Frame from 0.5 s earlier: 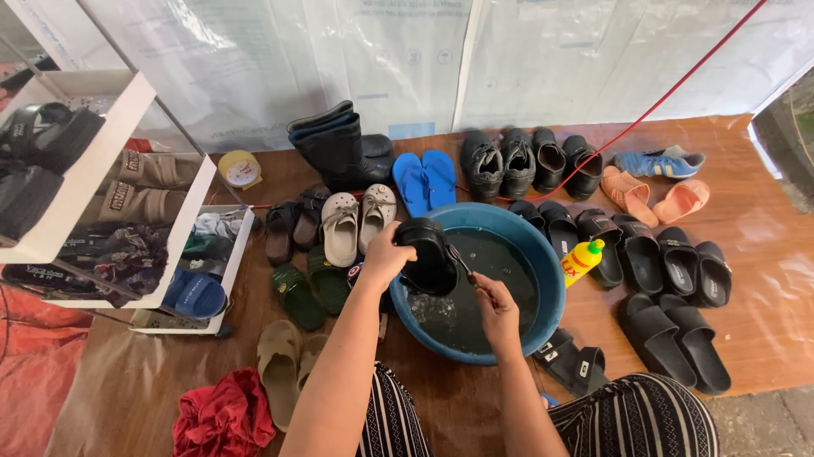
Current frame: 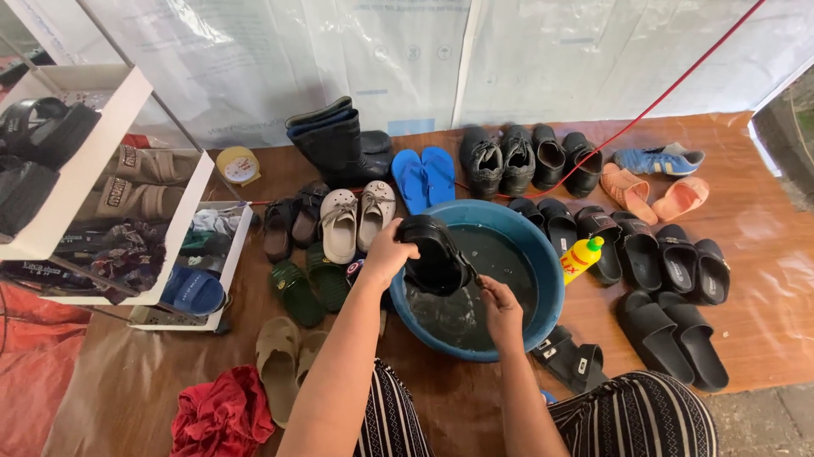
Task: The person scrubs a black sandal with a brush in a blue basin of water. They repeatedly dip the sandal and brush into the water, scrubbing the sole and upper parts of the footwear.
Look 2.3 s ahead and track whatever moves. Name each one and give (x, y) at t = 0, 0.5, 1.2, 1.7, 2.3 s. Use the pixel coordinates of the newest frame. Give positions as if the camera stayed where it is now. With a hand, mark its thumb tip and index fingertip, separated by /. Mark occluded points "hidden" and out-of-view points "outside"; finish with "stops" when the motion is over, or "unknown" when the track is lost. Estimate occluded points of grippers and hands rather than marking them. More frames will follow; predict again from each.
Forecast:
black sandal: (430, 255) (440, 264) (447, 262) (459, 257) (471, 243)
small dark scrubbing brush: (472, 273) (475, 265) (429, 231) (450, 233) (440, 206)
left hand: (420, 254)/(403, 219) (433, 263)/(424, 227) (436, 261)/(434, 239) (444, 261)/(445, 226) (454, 211)/(453, 194)
right hand: (485, 291)/(481, 279) (487, 284)/(483, 270) (467, 271)/(485, 226) (451, 273)/(472, 245) (458, 254)/(484, 236)

